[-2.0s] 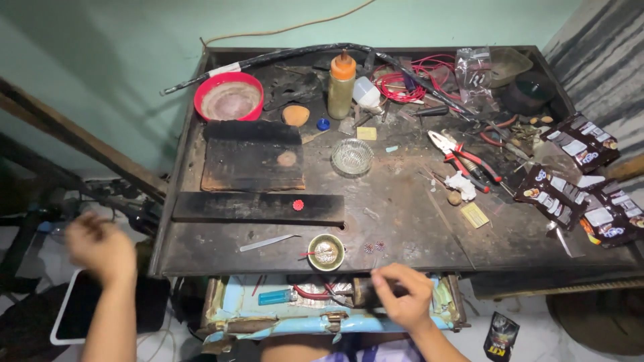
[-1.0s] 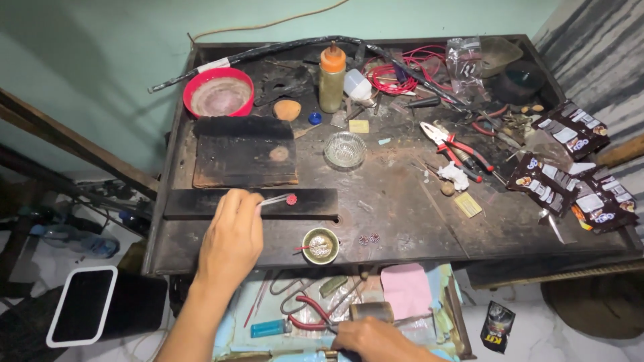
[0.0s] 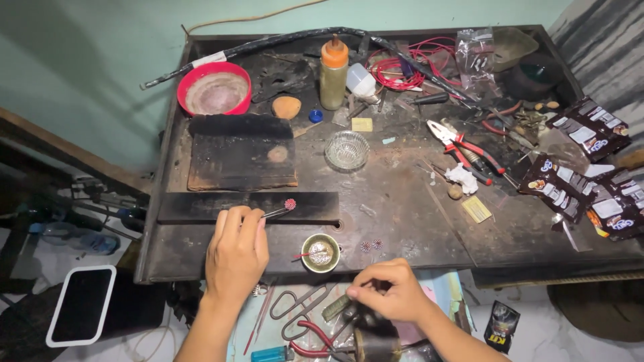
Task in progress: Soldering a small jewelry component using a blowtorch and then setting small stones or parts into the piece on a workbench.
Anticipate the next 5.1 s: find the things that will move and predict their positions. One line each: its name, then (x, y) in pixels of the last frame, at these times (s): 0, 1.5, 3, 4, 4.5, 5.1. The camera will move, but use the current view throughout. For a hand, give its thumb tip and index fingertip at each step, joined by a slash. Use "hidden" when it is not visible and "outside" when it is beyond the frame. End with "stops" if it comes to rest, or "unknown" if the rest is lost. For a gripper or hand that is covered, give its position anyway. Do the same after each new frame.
metal tweezers: (270, 214) hidden hidden (254, 242) (265, 235) (353, 241)
small round reddish jewelry piece: (290, 204) hidden hidden (381, 241) (379, 244) (386, 241)
left hand: (258, 222)/(260, 217) (185, 96)/(188, 94) (331, 244)/(335, 235) (308, 245)/(309, 241) (257, 242)/(254, 233) (356, 250)/(362, 236)
right hand: (347, 289)/(353, 293) (387, 241)/(387, 259) (386, 245)/(386, 224) (385, 255)/(389, 240) (384, 252)/(387, 239) (385, 251)/(392, 235)

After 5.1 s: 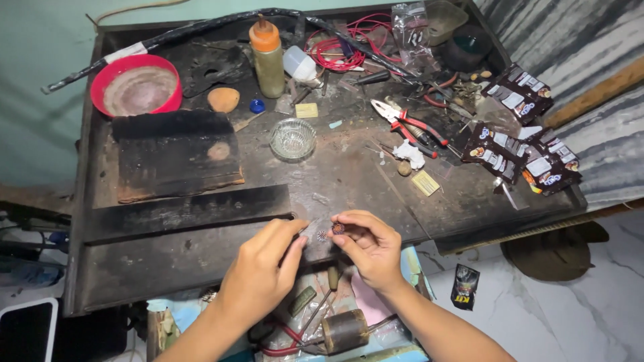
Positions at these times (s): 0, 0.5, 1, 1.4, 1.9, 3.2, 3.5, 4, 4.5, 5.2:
metal tweezers: (296, 235) (317, 235) (321, 233) (338, 207) (356, 181) hidden hidden hidden (360, 179) (242, 231)
small round reddish jewelry piece: (338, 228) (339, 223) (339, 222) (353, 200) (372, 175) (377, 174) (374, 174) (375, 174) (370, 176) (365, 191)
left hand: (302, 244)/(306, 229) (307, 243)/(313, 235) (316, 243)/(323, 229) (334, 213)/(343, 209) (354, 184)/(353, 184) (359, 189)/(355, 191) (359, 190)/(355, 193) (358, 190)/(354, 192) (355, 193)/(351, 195) (236, 237)/(238, 231)
right hand: (335, 239)/(340, 222) (337, 234)/(344, 218) (336, 229)/(342, 217) (354, 204)/(363, 193) (370, 176)/(378, 167) (375, 178)/(381, 171) (373, 178)/(380, 173) (374, 179)/(380, 175) (370, 183)/(376, 177) (364, 199)/(371, 184)

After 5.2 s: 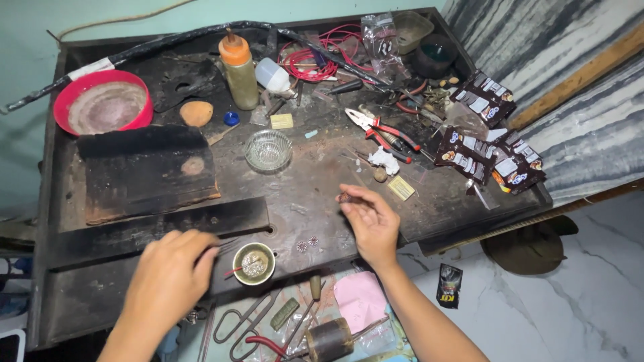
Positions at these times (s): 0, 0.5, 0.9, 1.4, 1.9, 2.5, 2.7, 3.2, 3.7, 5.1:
metal tweezers: (221, 245) (178, 266) stops
small round reddish jewelry piece: (343, 198) (331, 211) (328, 214) (364, 183) (357, 185) (348, 192) (353, 190) (360, 189) (347, 204) (288, 268)
left hand: (215, 252)/(217, 245) (314, 227)/(313, 224) (323, 224)/(318, 223) (324, 168)/(320, 172) (343, 180)/(344, 179) (340, 195)/(338, 194) (346, 192)/(343, 193) (353, 191)/(351, 192) (338, 206)/(338, 206) (275, 279)/(276, 276)
right hand: (343, 206)/(348, 191) (332, 218)/(332, 206) (330, 218)/(329, 210) (361, 191)/(368, 177) (356, 191)/(361, 178) (346, 198)/(350, 185) (355, 194)/(356, 184) (363, 191)/(365, 182) (352, 204)/(351, 199) (294, 270)/(293, 262)

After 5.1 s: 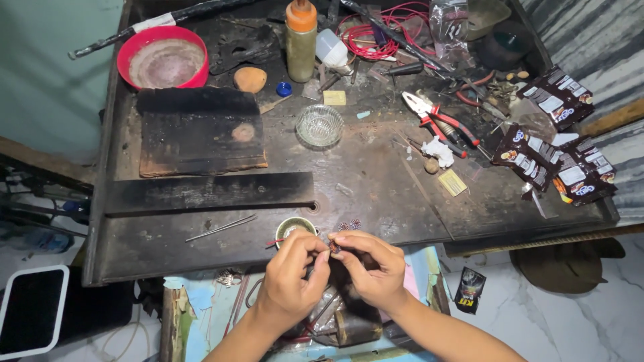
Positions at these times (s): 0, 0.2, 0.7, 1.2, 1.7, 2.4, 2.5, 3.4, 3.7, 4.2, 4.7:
small round reddish jewelry piece: (334, 246) (336, 249) (333, 251) (345, 232) (419, 178) (408, 182) (408, 182) (372, 207) (318, 214) (344, 222) (339, 224)
small red-handled cutting pliers: (300, 335) (300, 335) (300, 335) (300, 335) (300, 335) (300, 335) (300, 335) hidden hidden (331, 270) (327, 270)
left hand: (322, 255)/(323, 252) (316, 255)/(317, 252) (321, 262)/(322, 253) (318, 251)/(319, 250) (387, 137)/(382, 143) (402, 180)/(396, 182) (402, 178)/(395, 183) (308, 328)/(313, 323) (306, 346)/(300, 329) (324, 265)/(343, 263) (324, 264)/(343, 265)
right hand: (338, 249)/(339, 241) (340, 252)/(341, 243) (339, 257)/(337, 241) (352, 233)/(348, 223) (415, 185)/(424, 173) (406, 187)/(413, 175) (409, 187)/(415, 175) (372, 216)/(378, 200) (325, 222)/(325, 208) (343, 229)/(346, 217) (340, 230)/(343, 221)

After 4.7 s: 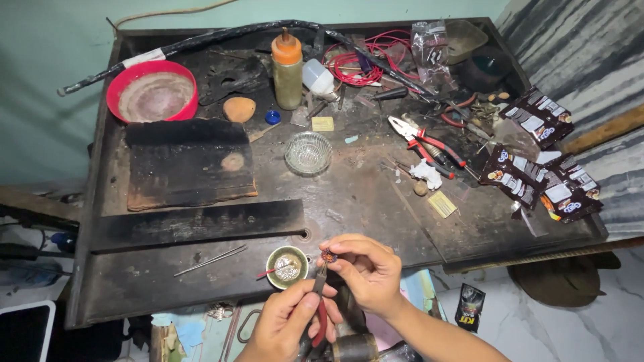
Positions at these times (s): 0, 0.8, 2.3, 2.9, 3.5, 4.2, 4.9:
small round reddish jewelry piece: (329, 255) (324, 263) (318, 267) (318, 269) (317, 273) stops
small red-handled cutting pliers: (318, 304) (312, 308) (310, 310) (310, 311) (308, 314) (306, 317) (303, 318)
left hand: (315, 296)/(335, 296) (312, 301)/(326, 311) (307, 303)/(326, 305) (308, 302)/(322, 313) (308, 304)/(318, 323) stops
right hand: (330, 261)/(332, 252) (326, 269)/(329, 259) (320, 276)/(327, 272) (318, 279)/(326, 270) (318, 277)/(326, 276) (320, 284)/(327, 278) (318, 283)/(326, 273)

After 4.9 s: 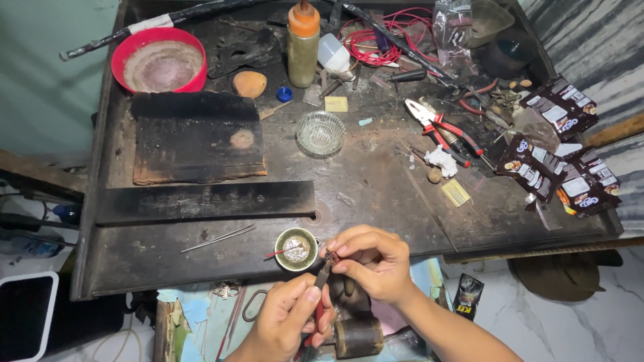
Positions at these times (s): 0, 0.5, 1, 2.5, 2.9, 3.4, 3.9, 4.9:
small round reddish jewelry piece: (332, 257) (336, 255) (334, 254) (343, 219) (347, 249) (352, 254) (346, 254) (342, 264)
small red-handled cutting pliers: (316, 301) (314, 300) (318, 300) hidden (257, 320) stops
thin metal needle file: hidden hidden hidden (322, 324) (331, 318) (341, 311) (341, 294) (332, 290)
left hand: (319, 289)/(327, 309) (315, 290)/(324, 308) (316, 293)/(327, 312) (286, 323)/(279, 308) (324, 313)/(327, 305) (331, 324)/(327, 320) (340, 323)/(340, 272) (331, 312)/(329, 272)
right hand: (333, 266)/(341, 256) (344, 257)/(345, 243) (339, 260)/(340, 249) (342, 228)/(347, 218) (349, 253)/(375, 233) (353, 253)/(379, 236) (345, 260)/(352, 248) (339, 265)/(348, 262)

